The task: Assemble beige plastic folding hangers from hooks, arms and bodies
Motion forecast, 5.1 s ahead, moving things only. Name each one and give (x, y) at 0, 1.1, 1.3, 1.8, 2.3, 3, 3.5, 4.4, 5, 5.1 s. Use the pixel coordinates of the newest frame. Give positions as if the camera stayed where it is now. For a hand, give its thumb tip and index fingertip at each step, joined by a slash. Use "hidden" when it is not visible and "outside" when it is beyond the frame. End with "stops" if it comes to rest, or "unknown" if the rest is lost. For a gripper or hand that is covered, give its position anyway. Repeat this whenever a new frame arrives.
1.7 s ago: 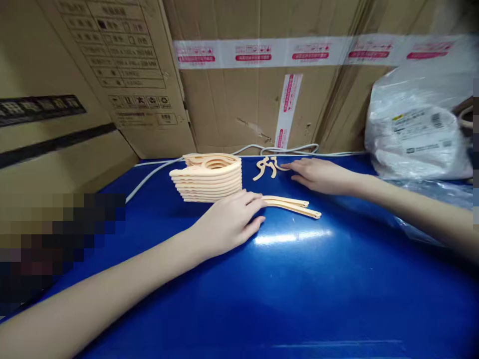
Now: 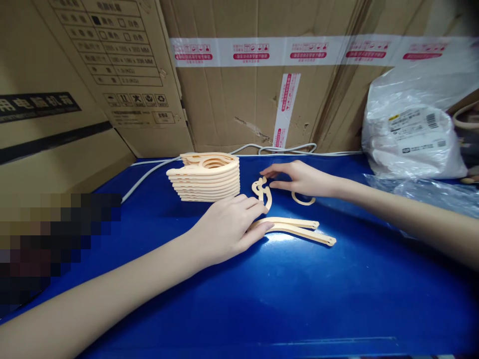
beige plastic hanger hook: (302, 200) (283, 176) (282, 177) (279, 177) (277, 185) (288, 177) (285, 178) (282, 183) stops
beige curved hanger arm: (297, 230) (304, 235) (304, 236) (290, 227) (247, 213) (252, 203) (250, 206) (242, 204) stops
left hand: (271, 224)/(266, 218) (272, 233)/(268, 233) (273, 236)/(267, 234) (267, 186)/(269, 194) (269, 210)/(252, 231) (265, 206)/(257, 213) (264, 208)/(267, 210) (258, 212)/(269, 197) stops
right hand: (270, 184)/(259, 175) (278, 182)/(283, 189) (277, 188)/(280, 192) (276, 193)/(277, 197) (275, 197)/(276, 194) (280, 189)/(275, 170) (281, 188)/(273, 163) (281, 193)/(267, 169) stops

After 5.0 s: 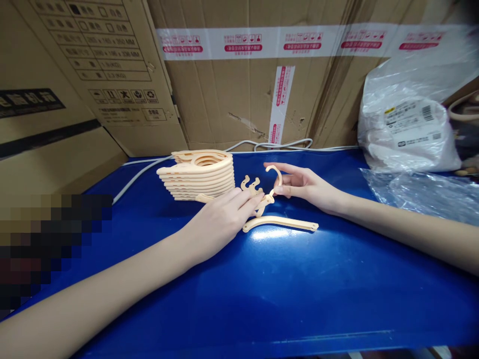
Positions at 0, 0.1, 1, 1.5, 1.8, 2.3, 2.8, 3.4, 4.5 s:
beige plastic hanger hook: (277, 179) (277, 179) (275, 183) (274, 183) (273, 183) (267, 184) (261, 185) (256, 186) (268, 185)
beige curved hanger arm: (236, 202) (236, 202) (228, 209) (225, 210) (223, 213) (236, 228) (232, 233) (230, 235) (235, 228)
beige curved hanger arm: (281, 220) (281, 220) (281, 220) (281, 220) (281, 220) (259, 224) (261, 221) (266, 223) (281, 211)
left hand: (252, 209)/(264, 198) (253, 210)/(263, 198) (254, 216)/(260, 206) (251, 219)/(256, 214) (253, 211)/(255, 207) (263, 216)/(260, 217) (262, 215)/(262, 211) (261, 212)/(260, 210) (267, 213)/(262, 213)
right hand: (275, 191)/(262, 167) (274, 191)/(262, 166) (273, 192)/(259, 166) (273, 193)/(259, 166) (272, 195)/(258, 168) (262, 227)/(260, 216) (266, 218)/(265, 221) (271, 215)/(272, 225) (267, 224)/(274, 220)

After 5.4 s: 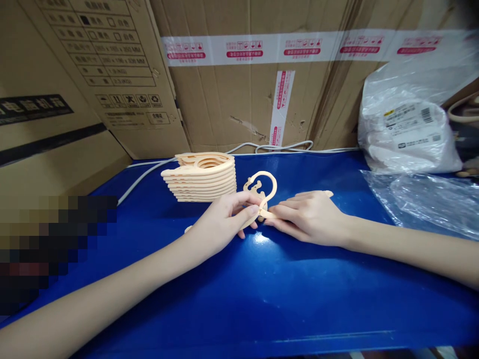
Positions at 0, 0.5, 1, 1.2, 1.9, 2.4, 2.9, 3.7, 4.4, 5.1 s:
beige plastic hanger hook: (269, 184) (268, 183) (264, 183) (264, 183) (269, 188) (281, 182) (283, 183) (292, 175) (292, 179) (295, 179)
beige curved hanger arm: (232, 225) (223, 217) (224, 217) (260, 222) (276, 224) (286, 217) (291, 218) (282, 211) (286, 194) (285, 203)
beige curved hanger arm: (284, 211) (284, 199) (275, 188) (275, 178) (270, 181) (281, 174) (281, 179) (300, 170) (303, 178) (302, 175)
small beige hanger clip: (258, 188) (258, 188) (258, 188) (258, 188) (258, 188) (258, 188) (256, 194) (256, 193) (259, 186) (263, 202)
left hand: (266, 209)/(266, 212) (263, 214)/(266, 206) (265, 216)/(266, 212) (269, 232)/(267, 224) (267, 230)/(278, 222) (268, 230)/(272, 222) (262, 220)/(262, 216) (244, 205)/(251, 199) (231, 200)/(250, 186) (257, 210)/(252, 209)
right hand: (269, 222)/(279, 222) (267, 213)/(278, 200) (273, 199)/(270, 198) (275, 184)/(276, 189) (273, 192)/(275, 187) (286, 176)/(279, 176) (284, 179)/(278, 177) (270, 218)/(274, 212) (272, 197)/(273, 181) (277, 200)/(266, 191)

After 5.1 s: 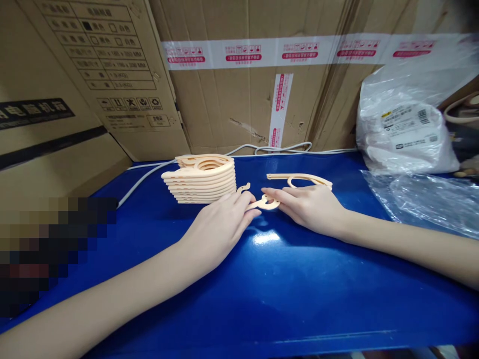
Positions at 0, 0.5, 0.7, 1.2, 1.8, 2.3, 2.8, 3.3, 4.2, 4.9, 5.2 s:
beige plastic hanger hook: (294, 181) (292, 182) (291, 182) (288, 179) (287, 180) (285, 184) (280, 190) (280, 189) (280, 187) (282, 187) (284, 186)
beige curved hanger arm: (284, 204) (281, 206) (279, 207) (275, 208) (275, 210) (274, 215) (273, 215) (273, 215) (273, 215) (274, 214) (274, 219)
beige curved hanger arm: (301, 177) (299, 174) (298, 174) (293, 170) (291, 170) (288, 175) (282, 185) (282, 184) (283, 181) (284, 179) (288, 177)
small beige hanger clip: (263, 203) (262, 218) (262, 212) (256, 199) (256, 206) (259, 214) stops
left hand: (257, 211)/(252, 211) (271, 226)/(260, 216) (265, 221)/(255, 221) (256, 205)/(241, 218) (253, 207)/(247, 221) (259, 220)/(247, 212) (260, 221)/(245, 214) (257, 221)/(245, 219) (257, 223)/(248, 221) (258, 219)/(250, 221) (262, 212)/(250, 230)
right hand: (277, 201)/(265, 192) (279, 206)/(260, 199) (275, 209)/(259, 196) (271, 214)/(267, 207) (274, 214)/(265, 205) (274, 221)/(264, 209) (273, 223)/(262, 212) (272, 223)/(264, 214) (273, 222)/(263, 211) (275, 220)/(263, 209) (275, 223)/(265, 212)

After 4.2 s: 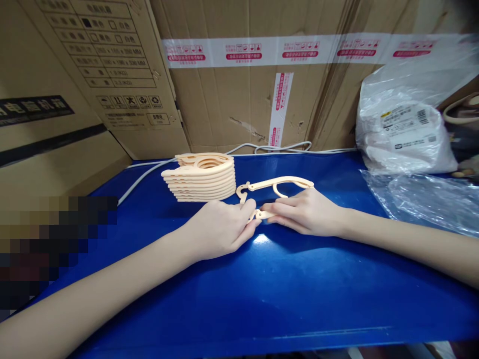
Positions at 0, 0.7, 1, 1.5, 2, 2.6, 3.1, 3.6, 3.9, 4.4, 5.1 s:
beige plastic hanger hook: (279, 185) (281, 185) (283, 184) (281, 185) (279, 186) (279, 188) (276, 186) (272, 175) (271, 185) (268, 178) (267, 177)
beige curved hanger arm: (272, 213) (273, 212) (273, 217) (271, 213) (272, 212) (272, 214) (272, 212) (273, 203) (278, 217) (280, 231) (279, 236)
beige curved hanger arm: (282, 179) (283, 177) (287, 176) (284, 176) (283, 179) (281, 181) (279, 178) (271, 170) (270, 178) (272, 173) (273, 172)
small beige hanger clip: (254, 214) (254, 215) (255, 213) (257, 211) (256, 213) (253, 217) (253, 216) (252, 224) (251, 228) (259, 242) (268, 237)
left hand: (256, 221)/(247, 220) (257, 217)/(249, 219) (261, 210)/(249, 228) (258, 219)/(246, 209) (257, 215)/(245, 214) (257, 219)/(245, 221) (255, 218)/(247, 218) (250, 209)/(243, 206) (254, 230)/(244, 232) (246, 241)/(250, 243) (262, 223)/(264, 218)
right hand: (271, 220)/(262, 209) (273, 218)/(262, 207) (273, 221)/(264, 210) (274, 218)/(262, 207) (273, 218)/(260, 207) (272, 220)/(259, 210) (269, 220)/(263, 211) (277, 179)/(274, 191) (273, 183)/(272, 192) (273, 184)/(269, 186) (274, 185)/(270, 187)

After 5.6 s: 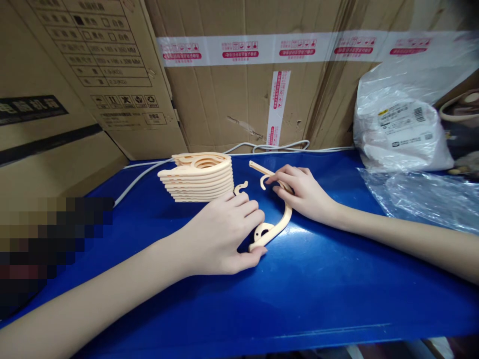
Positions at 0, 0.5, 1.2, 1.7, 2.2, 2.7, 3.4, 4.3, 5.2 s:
beige plastic hanger hook: (266, 181) (272, 207) (281, 225) (280, 232) (279, 239) (252, 226) (250, 223) hidden hidden
beige curved hanger arm: (273, 232) (271, 222) (289, 250) (285, 276) (262, 271) (252, 209) (249, 203) (253, 194) (254, 192)
beige curved hanger arm: (270, 174) (266, 198) (290, 222) (293, 243) (291, 253) (257, 239) (253, 235) (257, 227) (257, 207)
small beige hanger clip: (261, 231) (266, 216) hidden hidden (264, 229) (257, 212) (253, 207) hidden hidden
small beige hanger clip: (239, 189) (239, 189) (239, 189) (239, 201) (245, 198) (251, 189) hidden (269, 184) (274, 189)
left hand: (264, 246)/(256, 233) (256, 226)/(266, 213) (263, 254)/(276, 247) (264, 255)/(274, 258) (273, 241)/(262, 226) (243, 217)/(241, 219) (232, 213)/(231, 221) (268, 235)/(261, 222) (260, 210)/(256, 216)
right hand: (276, 187)/(267, 186) (276, 201)/(271, 212) (262, 206)/(244, 188) (261, 206)/(243, 186) (261, 204)/(245, 189) (268, 186)/(271, 188) (269, 175)/(269, 188) (271, 184)/(269, 187) (277, 186)/(281, 198)

